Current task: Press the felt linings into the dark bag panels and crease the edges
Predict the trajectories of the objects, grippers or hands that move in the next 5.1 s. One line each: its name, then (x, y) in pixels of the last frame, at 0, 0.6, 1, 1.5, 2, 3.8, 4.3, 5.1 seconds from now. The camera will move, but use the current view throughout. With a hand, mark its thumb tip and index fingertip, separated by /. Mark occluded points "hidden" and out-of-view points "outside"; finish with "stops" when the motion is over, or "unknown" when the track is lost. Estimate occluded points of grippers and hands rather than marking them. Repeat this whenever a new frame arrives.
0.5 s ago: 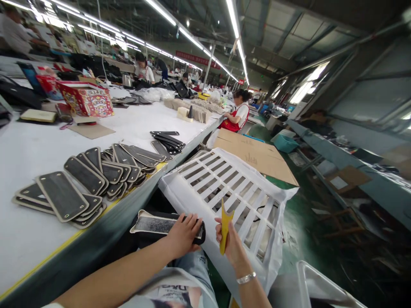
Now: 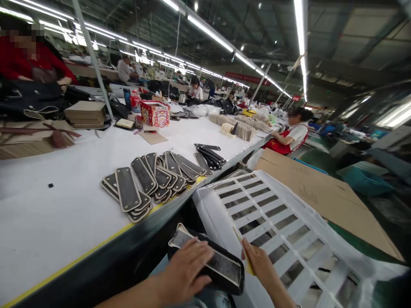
yellow forked creasing tool: (247, 255) (196, 230) (188, 224) (188, 226) (190, 227) (243, 270) hidden hidden
black bag with felt-lined base: (209, 261) (198, 257) (199, 253) (203, 256) (206, 255) (205, 263) (195, 250) (177, 247)
left hand: (204, 273)/(210, 246) (168, 220)/(183, 225) (162, 219)/(183, 226) (168, 220)/(178, 226) (172, 228)/(176, 228) (181, 233)/(171, 226) (199, 209)/(191, 198) (203, 219)/(201, 209)
right hand: (243, 237)/(244, 259) (188, 216)/(194, 223) (176, 211)/(183, 220) (173, 215)/(181, 222) (174, 218)/(182, 223) (233, 245)/(234, 264) unknown

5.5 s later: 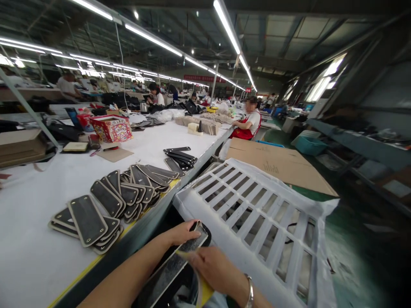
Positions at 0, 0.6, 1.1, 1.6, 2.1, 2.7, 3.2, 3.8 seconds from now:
yellow forked creasing tool: (200, 278) (207, 228) (202, 220) (201, 218) (203, 220) (203, 220) (205, 219) (211, 221)
black bag with felt-lined base: (172, 269) (171, 249) (175, 246) (179, 236) (181, 238) (185, 240) (184, 241) (185, 238)
left hand: (200, 236)/(202, 223) (185, 208)/(198, 219) (185, 206)/(202, 219) (184, 203)/(202, 219) unknown
right hand: (189, 253)/(195, 270) (202, 210)/(206, 220) (191, 207)/(198, 215) (190, 208)/(197, 216) (193, 208)/(198, 216) (192, 211)/(197, 218) (191, 212)/(199, 217) (196, 214)/(203, 220)

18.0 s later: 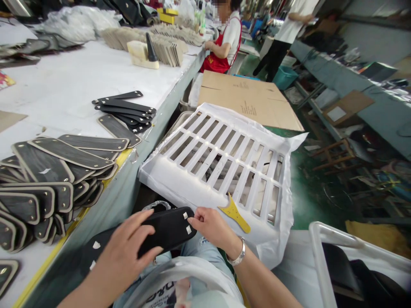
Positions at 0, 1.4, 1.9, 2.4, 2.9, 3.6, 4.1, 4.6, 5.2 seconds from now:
black bag with felt-lined base: (157, 255) (136, 259) (152, 256) (137, 254) (125, 262) (116, 269) (120, 265) (132, 250) (143, 252)
dark base panel with metal studs: (145, 235) (143, 238) (140, 238) (135, 236) (138, 235) (127, 240) (130, 237) (132, 233) (140, 235)
left hand: (153, 241)/(151, 233) (183, 240)/(183, 220) (163, 245)/(170, 224) (113, 246)/(112, 239) (81, 249)/(76, 268) (77, 255)/(66, 266) (74, 258)/(88, 243) (98, 257)/(113, 239) (124, 262)/(127, 236)
right hand: (190, 218)/(198, 226) (182, 218)/(181, 211) (183, 220)/(182, 213) (157, 257)/(152, 214) (118, 264)/(111, 228) (111, 259)/(101, 232) (126, 254)/(106, 240) (158, 242)/(148, 224) (154, 253)/(145, 221)

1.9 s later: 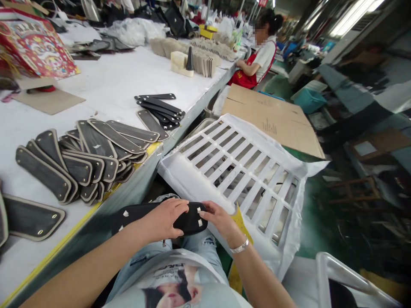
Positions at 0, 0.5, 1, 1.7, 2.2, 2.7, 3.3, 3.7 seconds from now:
black bag with felt-lined base: (168, 237) (159, 230) (148, 234) (141, 238) (145, 236) (155, 227) (161, 231) (159, 234)
dark base panel with metal studs: (161, 219) (160, 215) (161, 215) (153, 216) (156, 215) (155, 213) (161, 216) (159, 217)
left hand: (178, 230)/(187, 214) (144, 218)/(142, 212) (117, 214)/(109, 229) (113, 218)/(104, 225) (111, 219)/(123, 211) (127, 225)/(140, 213) (144, 235)/(151, 214) (145, 236)/(154, 209)
right hand: (200, 213)/(198, 207) (174, 238)/(175, 200) (141, 235)/(140, 204) (136, 229)/(132, 205) (148, 229)/(136, 213) (176, 226)/(170, 208) (170, 235)/(167, 205) (167, 241)/(168, 205)

